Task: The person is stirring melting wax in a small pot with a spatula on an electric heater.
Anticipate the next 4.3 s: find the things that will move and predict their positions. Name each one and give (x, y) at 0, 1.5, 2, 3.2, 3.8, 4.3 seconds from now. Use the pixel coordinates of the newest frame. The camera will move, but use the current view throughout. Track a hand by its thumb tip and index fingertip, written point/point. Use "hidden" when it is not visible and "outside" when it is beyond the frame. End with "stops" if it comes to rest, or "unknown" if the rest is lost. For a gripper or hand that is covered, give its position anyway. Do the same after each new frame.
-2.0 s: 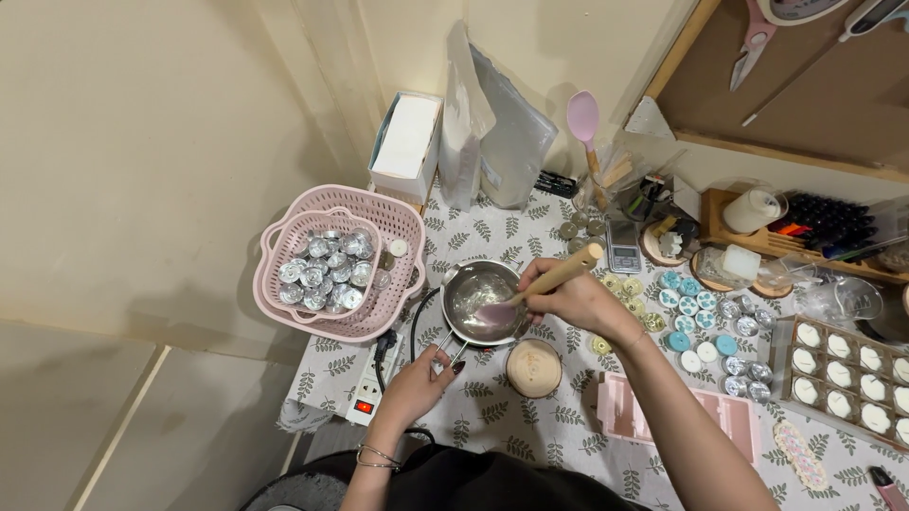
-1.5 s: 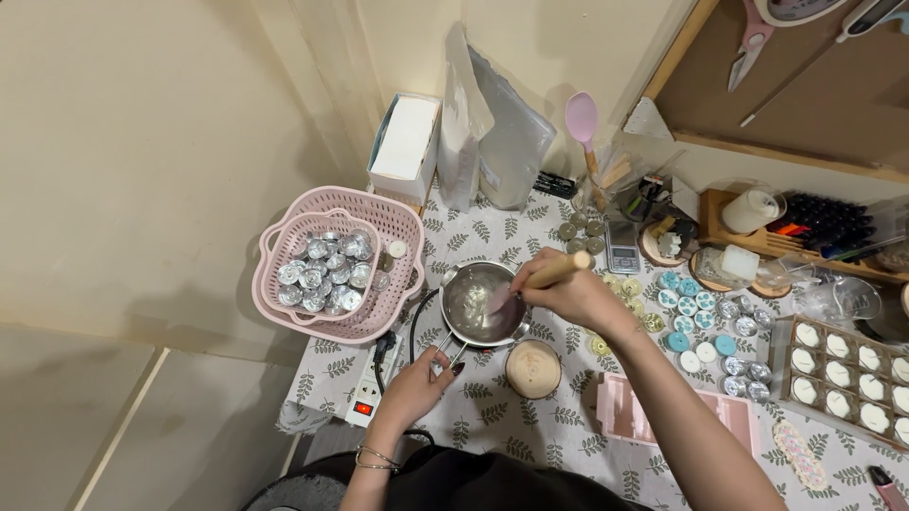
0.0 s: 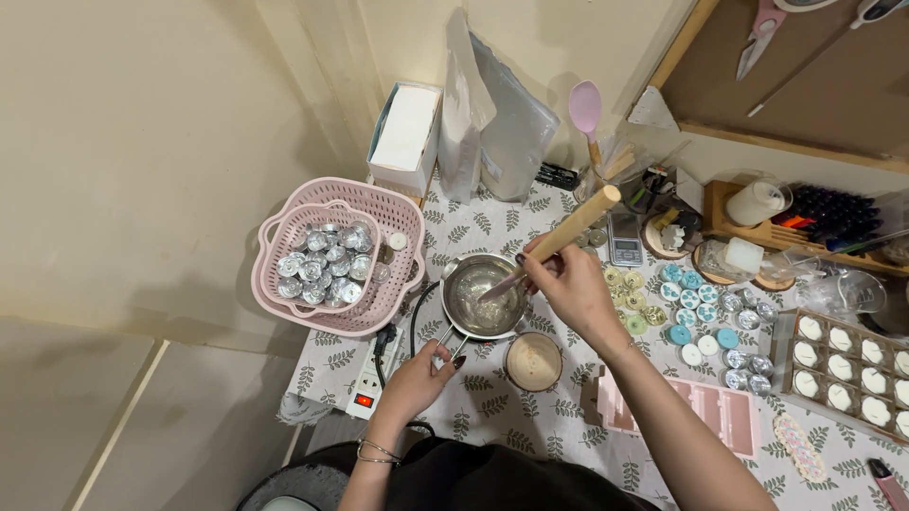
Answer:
pink silicone spatula with wooden handle: (545, 248) (514, 291) (547, 280) (567, 279) (547, 286) (534, 275)
right hand: (529, 261)/(529, 253) (500, 299)/(504, 293) (529, 289)/(527, 283) (549, 278)/(549, 279) (532, 287)/(528, 287) (514, 280)/(516, 281)

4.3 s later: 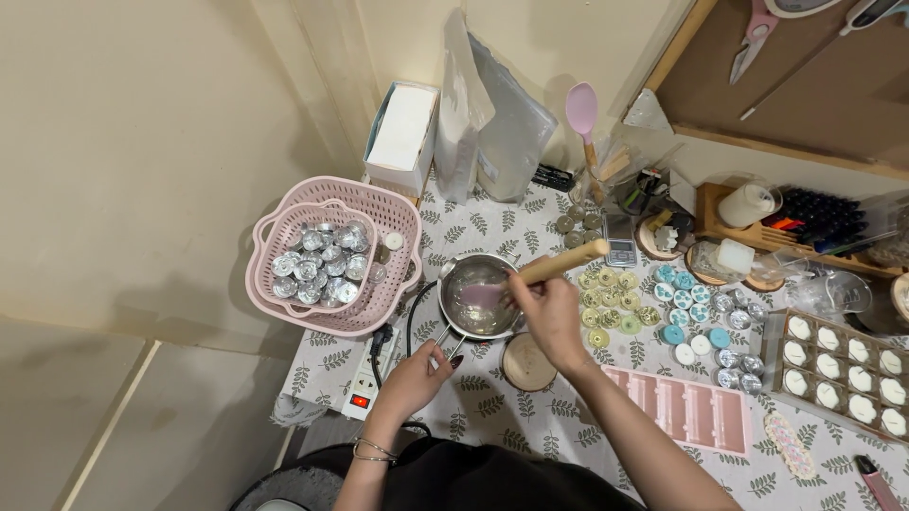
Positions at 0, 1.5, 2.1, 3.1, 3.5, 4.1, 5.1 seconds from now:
pink silicone spatula with wooden handle: (533, 273) (530, 276) (503, 284) (519, 284) (498, 258) (538, 270) (528, 291)
right hand: (513, 277)/(514, 279) (510, 281)/(518, 279) (488, 296)/(496, 289) (502, 291)/(510, 287) (484, 270)/(498, 269) (521, 272)/(528, 277) (508, 300)/(510, 296)

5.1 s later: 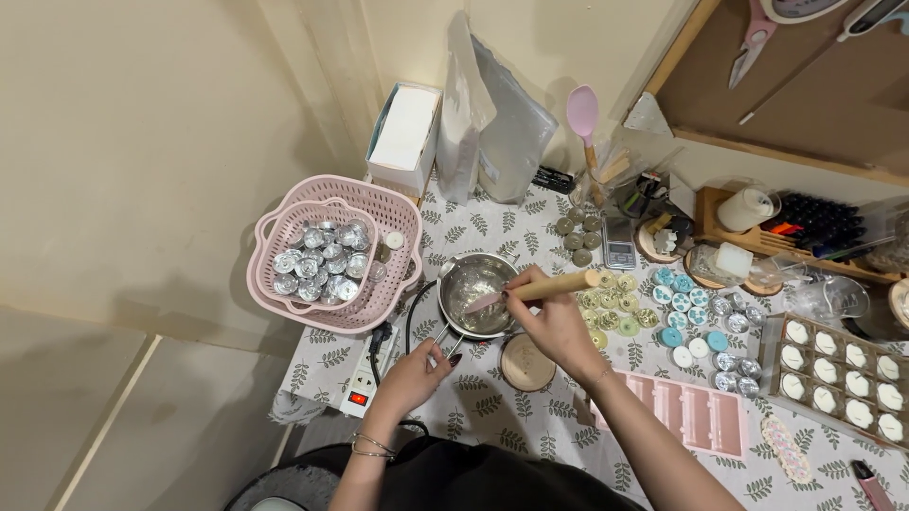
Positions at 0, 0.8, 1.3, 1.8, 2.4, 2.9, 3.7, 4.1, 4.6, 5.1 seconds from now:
pink silicone spatula with wooden handle: (528, 291) (527, 272) (533, 291) (522, 287) (546, 293) (530, 281) (511, 302) (541, 303) (522, 296) (500, 312)
right hand: (509, 299)/(511, 295) (506, 281)/(510, 277) (507, 292)/(517, 293) (495, 293)/(503, 293) (520, 305)/(519, 301) (505, 293)/(508, 290) (490, 313)/(498, 313) (512, 310)/(514, 307) (499, 308)/(503, 306) (482, 326)/(498, 319)

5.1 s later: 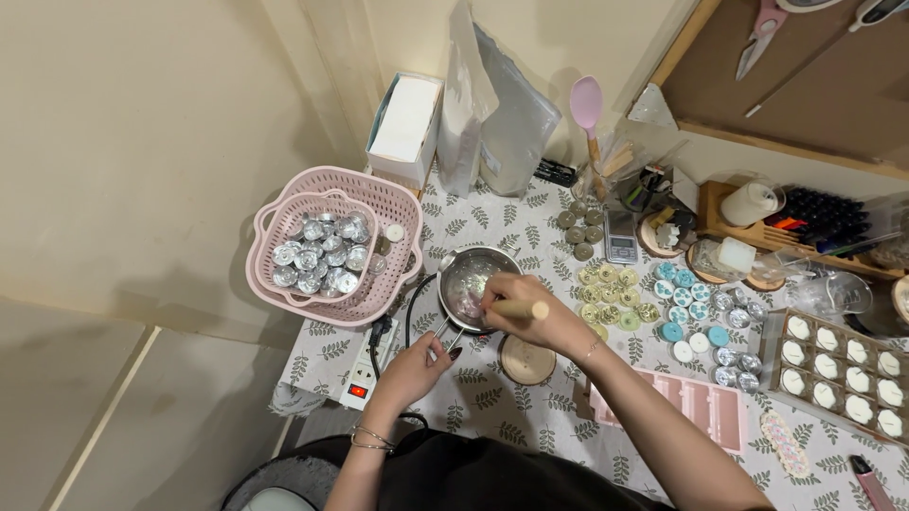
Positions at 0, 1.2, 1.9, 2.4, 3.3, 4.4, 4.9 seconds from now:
pink silicone spatula with wooden handle: (503, 307) (526, 282) (532, 308) (523, 349) (534, 291) (512, 282) (511, 314)
right hand: (484, 321)/(501, 314) (502, 291)/(501, 289) (506, 308)/(506, 310) (507, 337)/(497, 348) (504, 292)/(502, 291) (492, 293)/(489, 290) (493, 313)/(488, 308)

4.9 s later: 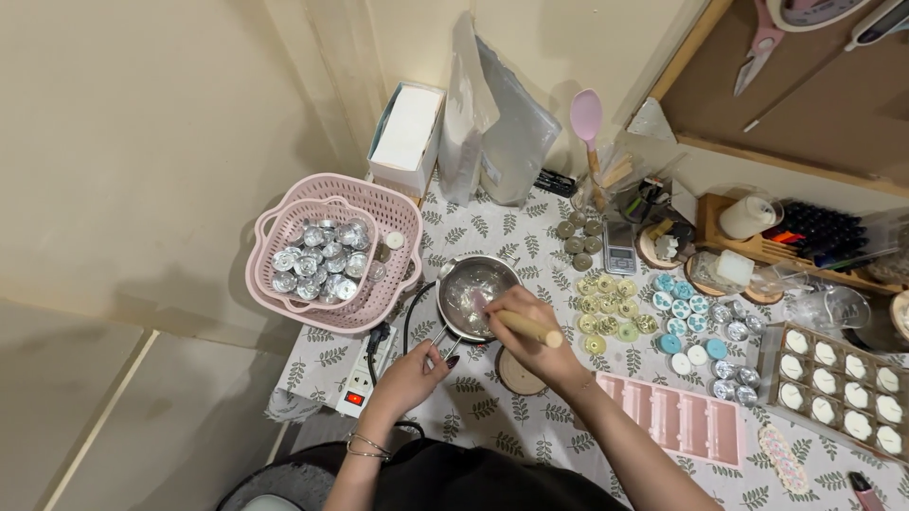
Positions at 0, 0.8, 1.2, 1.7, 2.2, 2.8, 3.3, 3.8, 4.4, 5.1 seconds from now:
pink silicone spatula with wooden handle: (511, 321) (537, 292) (526, 285) (513, 278) (530, 279) (502, 281) (568, 302) (534, 294) (568, 287) (565, 284)
right hand: (493, 319)/(488, 314) (509, 295)/(505, 291) (502, 288)/(500, 284) (490, 279)/(490, 281) (509, 290)/(507, 281) (489, 293)/(490, 282) (539, 301)/(539, 295) (514, 298)/(516, 292) (539, 284)/(541, 281) (538, 286)/(540, 281)

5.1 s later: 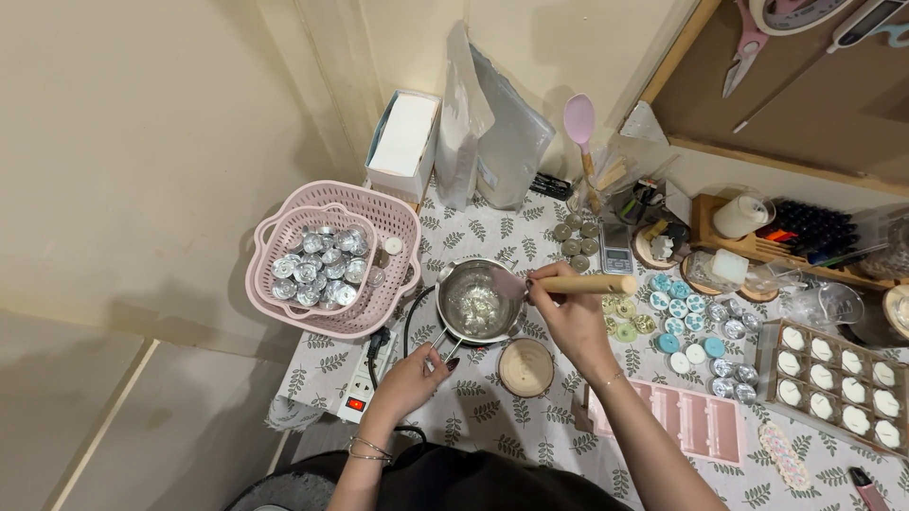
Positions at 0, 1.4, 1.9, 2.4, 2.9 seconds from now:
pink silicone spatula with wooden handle: (560, 284) (555, 301) (522, 296) (561, 278) (538, 292)
right hand: (532, 287)/(535, 282) (533, 304)/(531, 299) (501, 303)/(498, 293) (536, 295)/(529, 285) (521, 304)/(518, 296)

